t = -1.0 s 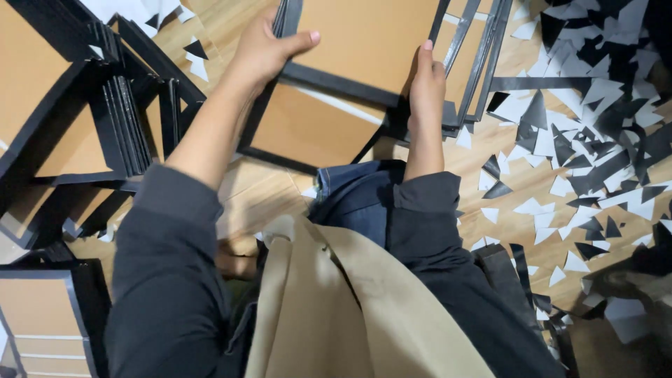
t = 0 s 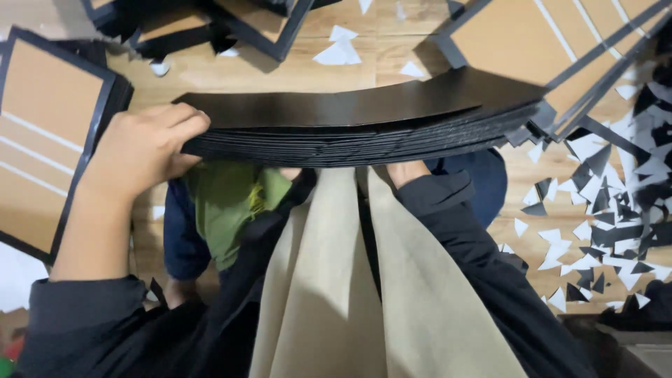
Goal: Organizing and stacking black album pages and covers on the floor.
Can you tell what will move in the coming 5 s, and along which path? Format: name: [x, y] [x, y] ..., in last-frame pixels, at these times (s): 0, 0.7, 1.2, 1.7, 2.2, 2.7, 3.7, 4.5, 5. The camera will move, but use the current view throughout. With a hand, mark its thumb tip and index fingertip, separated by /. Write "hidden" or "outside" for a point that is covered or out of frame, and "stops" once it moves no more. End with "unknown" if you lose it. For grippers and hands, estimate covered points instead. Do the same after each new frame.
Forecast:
thick stack of black-edged album pages: [357, 128] [287, 102] [270, 107] [247, 110] [249, 126] [253, 126] [257, 112] [260, 103] [252, 103]
left hand: [191, 160]/[198, 128] [254, 119]/[228, 63] [269, 126]/[252, 67] [273, 134]/[260, 74] [270, 141]/[262, 87] [269, 151]/[263, 98] [270, 126]/[245, 65] unknown
right hand: [503, 73]/[480, 44] [460, 102]/[435, 64] [410, 89]/[407, 60] [304, 98]/[299, 82] [303, 71]/[291, 67] [301, 48]/[291, 55] [361, 98]/[362, 88] [380, 135]/[414, 91] [361, 121]/[388, 69]

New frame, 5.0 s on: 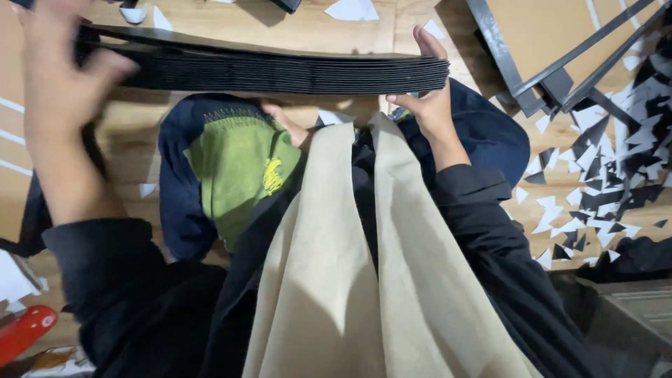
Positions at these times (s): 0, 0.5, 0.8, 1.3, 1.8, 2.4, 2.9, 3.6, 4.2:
thick stack of black-edged album pages: [268, 71] [274, 71] [282, 63] [301, 57] [303, 62] [307, 71] [291, 76] [290, 77] [279, 85]
thin bunch of tan album covers with white strips: [578, 26] [578, 26] [578, 26] [578, 26] [552, 43] [551, 51] [581, 25] [568, 35] [589, 67]
left hand: [133, 70]/outside [59, 61]/[110, 15] [73, 86]/[77, 74] [249, 61]/outside [335, 81]/[328, 28] [334, 91]/[327, 41] [329, 88]/[316, 42] [329, 90]/[319, 45] [332, 98]/[278, 4]
right hand: [388, 94]/[423, 35] [393, 87]/[436, 31] [400, 88]/[437, 55] [420, 81]/[447, 45] [549, 75]/[552, 86] [563, 89]/[570, 97] [564, 91]/[572, 89] [548, 93]/[563, 88] [613, 116]/[604, 123]

